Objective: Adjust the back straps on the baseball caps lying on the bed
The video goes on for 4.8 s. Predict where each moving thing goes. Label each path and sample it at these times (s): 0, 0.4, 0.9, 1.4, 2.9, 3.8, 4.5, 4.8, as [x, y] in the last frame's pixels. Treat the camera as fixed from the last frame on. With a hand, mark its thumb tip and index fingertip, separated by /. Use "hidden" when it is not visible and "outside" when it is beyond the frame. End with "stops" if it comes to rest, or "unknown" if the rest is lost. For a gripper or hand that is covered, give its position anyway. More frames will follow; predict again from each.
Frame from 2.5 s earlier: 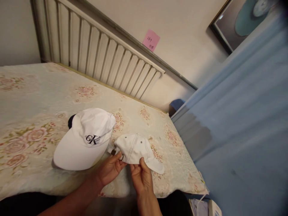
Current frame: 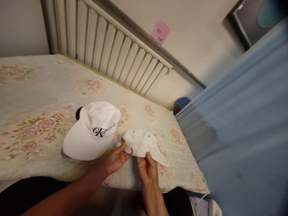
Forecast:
white baseball cap with small polo logo: [142, 143] [144, 144] [145, 146] [150, 147] [166, 148] [174, 152] [178, 154] [180, 159]
left hand: [127, 144]/[131, 139] [127, 144]/[130, 142] [129, 147]/[131, 144] [127, 146]/[133, 147] [148, 149]/[152, 143] [157, 153]/[160, 145] [157, 150]/[160, 142] [168, 159]/[169, 150]
right hand: [146, 152]/[150, 143] [142, 151]/[144, 142] [136, 155]/[142, 143] [146, 155]/[149, 145] [181, 161]/[175, 151] [198, 171]/[185, 156] [199, 170]/[188, 158] [180, 169]/[178, 156]

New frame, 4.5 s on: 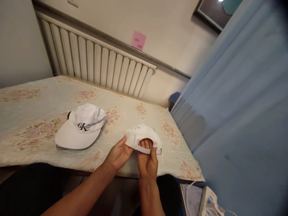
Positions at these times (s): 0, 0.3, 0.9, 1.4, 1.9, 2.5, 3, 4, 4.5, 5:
white baseball cap with small polo logo: [143, 136] [145, 140] [134, 137] [131, 141] [131, 142] [131, 140] [133, 143] [134, 144] [132, 147] [131, 151]
left hand: [126, 136]/[132, 130] [135, 141]/[140, 136] [120, 133]/[125, 127] [123, 139]/[127, 132] [124, 141]/[129, 135] [114, 137]/[118, 129] [122, 143]/[125, 131] [111, 137]/[125, 135] [113, 138]/[129, 140] [122, 140]/[135, 145]
right hand: [155, 145]/[149, 137] [141, 146]/[143, 138] [146, 145]/[148, 136] [144, 145]/[147, 137] [143, 147]/[145, 139] [144, 146]/[148, 138] [140, 146]/[144, 139] [150, 145]/[145, 140] [144, 145]/[139, 141] [142, 145]/[136, 142]

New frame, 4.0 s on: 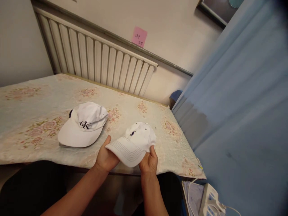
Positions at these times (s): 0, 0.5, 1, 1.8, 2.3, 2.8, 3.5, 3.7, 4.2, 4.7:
white baseball cap with small polo logo: [136, 142] [135, 145] [134, 149] [136, 142] [130, 149] [125, 153] [124, 150] [121, 151] [124, 151] [121, 153]
left hand: [113, 135]/[127, 133] [115, 137]/[131, 138] [124, 138]/[137, 143] [129, 142]/[136, 142] [126, 145]/[131, 137] [122, 147]/[126, 142] unknown
right hand: [152, 143]/[147, 138] [146, 143]/[141, 139] [144, 143]/[138, 140] [127, 156]/[125, 143] [149, 138]/[150, 130] [114, 161]/[115, 143] [102, 163]/[105, 144] [117, 150]/[119, 136] [109, 157]/[112, 139] [131, 145]/[133, 134]

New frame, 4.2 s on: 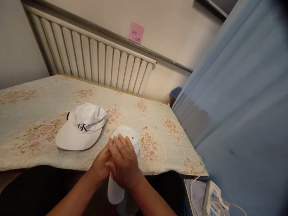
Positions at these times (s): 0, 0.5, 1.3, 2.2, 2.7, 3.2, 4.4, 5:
white baseball cap with small polo logo: [124, 153] [121, 156] [121, 155] [123, 147] [123, 151] [124, 148] [129, 137] [127, 142]
left hand: [114, 141]/[125, 136] [113, 139]/[128, 135] [113, 138]/[126, 131] [117, 139]/[125, 133] [116, 138]/[128, 131] [117, 144]/[121, 133] [126, 136]/[121, 137] [129, 148]/[125, 146]
right hand: [109, 161]/[111, 142] [131, 147]/[133, 136] [128, 148]/[131, 134] [118, 156]/[121, 139] [124, 150]/[128, 135] [111, 163]/[116, 142] [125, 147]/[130, 129] [133, 144]/[136, 128]

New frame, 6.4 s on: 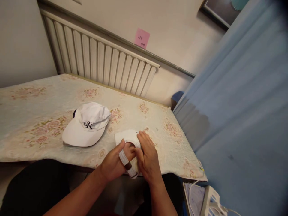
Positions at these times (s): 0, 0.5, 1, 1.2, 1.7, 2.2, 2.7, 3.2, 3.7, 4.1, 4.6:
white baseball cap with small polo logo: [130, 146] [129, 143] [131, 146] [132, 146] [131, 136] [135, 146] [132, 148] [134, 150] [135, 152] [132, 159] [131, 159]
left hand: [128, 139]/[135, 145] [132, 142]/[142, 147] [126, 137]/[135, 136] [128, 139]/[137, 138] [134, 134]/[140, 132] [135, 145]/[143, 145] [133, 149]/[139, 149] [132, 142]/[139, 148] [137, 147]/[143, 150] [136, 150]/[142, 148] [138, 146]/[143, 151]
right hand: [136, 147]/[137, 134] [137, 151]/[134, 138] [141, 157]/[136, 144] [138, 159]/[135, 145] [127, 152]/[133, 134] [140, 153]/[145, 139] [128, 158]/[134, 142] [121, 168]/[127, 150] [126, 168]/[131, 150] [135, 162]/[139, 148] [126, 170]/[130, 154]

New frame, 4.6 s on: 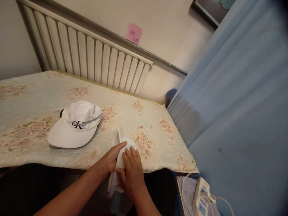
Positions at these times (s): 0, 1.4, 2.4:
white baseball cap with small polo logo: [123, 158] [104, 143] [98, 148]
left hand: [130, 145]/[136, 149] [106, 135]/[115, 137] [101, 132]/[113, 135]
right hand: [118, 169]/[122, 153] [105, 149]/[110, 134] [101, 149]/[106, 134]

